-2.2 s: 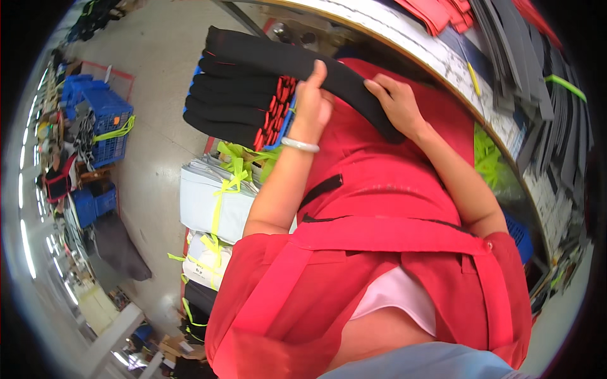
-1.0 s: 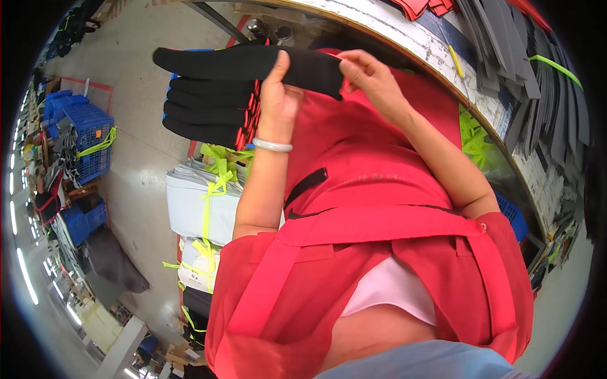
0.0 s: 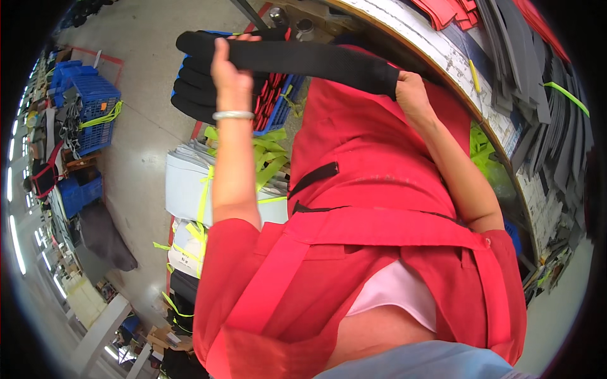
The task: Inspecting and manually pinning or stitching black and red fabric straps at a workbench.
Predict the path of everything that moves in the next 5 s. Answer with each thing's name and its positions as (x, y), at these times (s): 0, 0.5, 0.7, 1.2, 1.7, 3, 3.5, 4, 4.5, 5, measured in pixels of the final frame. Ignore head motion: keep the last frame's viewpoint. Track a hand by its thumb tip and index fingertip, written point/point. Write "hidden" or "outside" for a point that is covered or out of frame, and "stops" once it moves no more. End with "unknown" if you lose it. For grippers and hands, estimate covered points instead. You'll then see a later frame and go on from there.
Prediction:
black padded strap with red edge: (292, 58) (287, 68) (295, 57) (280, 45) (292, 44) (334, 103) (360, 70) (266, 43) (243, 44) (243, 44)
left hand: (220, 39)/(236, 37) (209, 49)/(220, 47) (277, 51)/(286, 48) (351, 81)/(354, 76) (352, 87)/(356, 81) (361, 97)/(361, 101) (297, 161)/(296, 154) (308, 58)/(316, 56) (266, 77)/(271, 77) (261, 85)/(269, 82)
right hand: (377, 80)/(372, 79) (373, 89)/(364, 81) (373, 89)/(366, 88) (350, 71)/(354, 77) (355, 73)/(357, 80) outside outside (320, 48)/(323, 52) (316, 66)/(312, 68) (315, 71)/(312, 72)

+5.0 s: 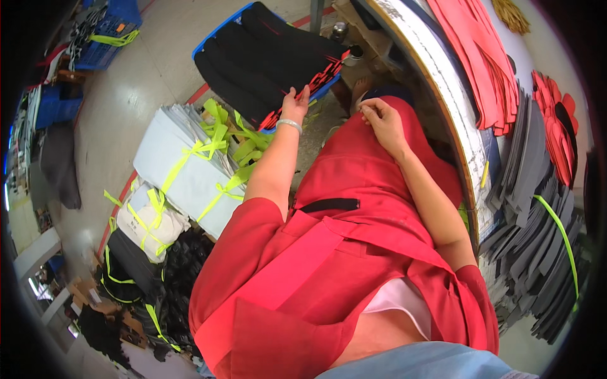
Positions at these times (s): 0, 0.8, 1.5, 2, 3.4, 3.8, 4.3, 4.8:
red and black fabric strap sleeve: (465, 62) (461, 52) (467, 87) (425, 134) (451, 132) (466, 179) (466, 184) (457, 178)
red fabric strap sleeve: hidden (472, 47) (492, 84) (482, 109) stops
gray foam strip: hidden (521, 164) (521, 164) (521, 164) (451, 181) (446, 175) (439, 177) (442, 192)
left hand: (291, 86)/(298, 88) (340, 90)/(346, 90) (466, 127)/(467, 134) (429, 58)/(428, 57) (441, 80)/(443, 76) (436, 92)/(448, 105) (429, 102)/(442, 112) (408, 123)/(413, 129)
right hand: (363, 108)/(359, 107) (466, 102)/(474, 99) (471, 146)/(481, 139) (490, 208)/(500, 197) (450, 131)/(450, 129) (446, 125)/(446, 130) (440, 124)/(440, 127) (416, 148)/(418, 144)

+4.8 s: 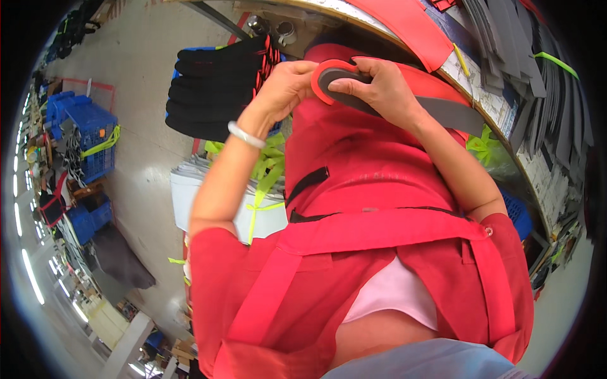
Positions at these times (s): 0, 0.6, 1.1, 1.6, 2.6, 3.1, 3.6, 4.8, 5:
red and black fabric strap sleeve: (413, 81) (418, 88) (420, 86) (417, 83) (316, 16) (324, 40) (316, 14) (323, 41) (319, 43)
gray foam strip: (403, 107) (414, 118) (420, 125) (423, 122) (429, 137) (361, 86) hidden (401, 126) (401, 124)
left hand: (317, 67)/(330, 68) (342, 87)/(354, 88) (344, 64)/(348, 67) (357, 82)/(359, 88) outside (353, 40)/(369, 43) (360, 17)/(368, 16) (342, 48)/(351, 48) (344, 47)/(350, 44)
right hand: (336, 83)/(346, 78) (347, 97)/(354, 85) (362, 87)/(362, 85) (365, 78)/(371, 71) (372, 67)/(348, 27) (371, 98)/(353, 65) (376, 78)/(365, 59) (360, 93)/(344, 72) (360, 92)/(352, 77)

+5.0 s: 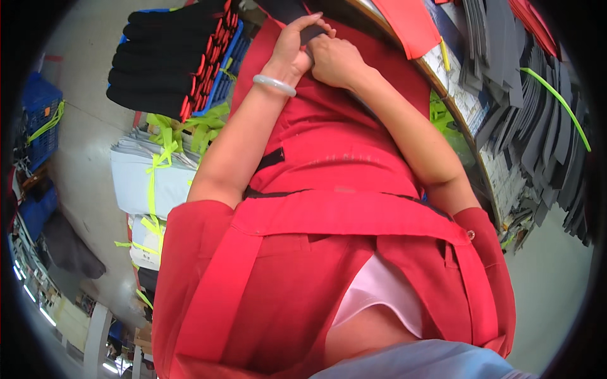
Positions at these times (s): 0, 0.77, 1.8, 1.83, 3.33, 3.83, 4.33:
red and black fabric strap sleeve: (287, 9) (286, 13) (295, 21) (293, 20) (286, 16) (291, 14) (278, 17)
gray foam strip: (365, 106) (365, 114) (344, 95) (343, 96) (317, 60) (314, 56) (305, 61)
left hand: (316, 17)/(323, 15) (309, 18)/(316, 15) (309, 17)/(320, 18) (307, 16)/(318, 16) (300, 9)/(310, 14) (312, 15)/(330, 20) (299, 20)/(310, 20)
right hand: (324, 67)/(318, 50) (320, 71)/(307, 50) (322, 78)/(311, 56) (323, 84)/(313, 62) (316, 69)/(316, 54) (329, 62)/(310, 41) (318, 68)/(306, 57)

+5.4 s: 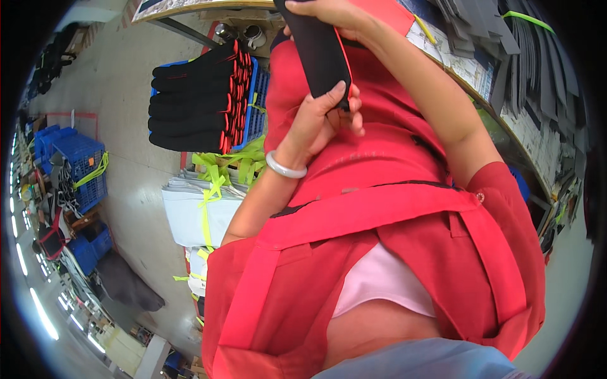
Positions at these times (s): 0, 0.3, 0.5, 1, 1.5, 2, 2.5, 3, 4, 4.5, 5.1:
red and black fabric strap sleeve: (316, 43) (338, 36) (273, 29) (227, 55) (214, 67) (218, 66) (239, 73) (248, 82) (263, 119) (266, 125) (279, 128)
left hand: (340, 83)/(356, 93) (310, 83)/(325, 89) (315, 53)/(317, 46) (282, 43)/(293, 40) (283, 53)/(277, 48) (300, 61)/(292, 57) (216, 56)/(220, 52) (167, 65)/(167, 67) (291, 53)/(292, 55) (292, 68)/(289, 71) (319, 77)/(316, 70)
right hand: (288, 7)/(284, 12) outside (277, 6)/(273, 13) (318, 43)/(318, 35) (321, 60)/(330, 72) (335, 38)/(323, 40) (337, 75)/(338, 79) (359, 80)/(357, 83) (283, 10)/(283, 31) (310, 10)/(299, 33) (304, 49)/(308, 52)

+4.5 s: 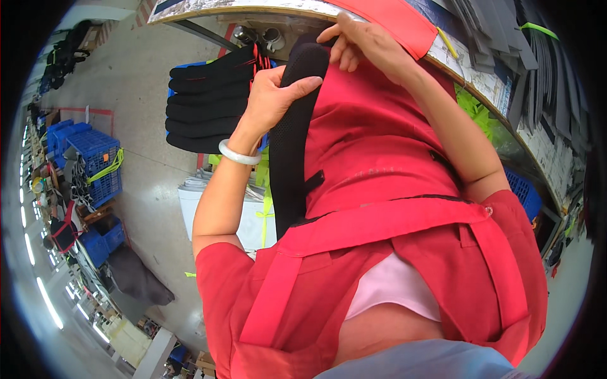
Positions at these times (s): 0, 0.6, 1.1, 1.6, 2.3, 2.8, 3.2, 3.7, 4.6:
red and black fabric strap sleeve: (289, 137) (303, 143) (302, 139) (305, 140) (303, 153) (310, 149) (301, 163) (287, 185) (296, 160)
yellow-handled awl: (447, 43) (447, 43) (450, 37) (426, 55) (371, 100) (370, 98) (371, 102) (370, 117) (362, 105)
left hand: (317, 81)/(313, 83) (344, 91)/(340, 83) (337, 87)/(339, 80) (328, 87)/(334, 81) (332, 101)/(339, 93) (339, 92)/(341, 79) (334, 109)/(339, 98) (350, 126)/(354, 114) (332, 106)/(338, 100)
right hand: (335, 21)/(323, 44) (330, 63)/(333, 64) (439, 24)/(439, 19) (457, 33)/(455, 33) (367, 98)/(362, 95) (366, 93)/(352, 107) (368, 106)/(363, 108) (361, 118)/(360, 119) (361, 109)/(357, 108)

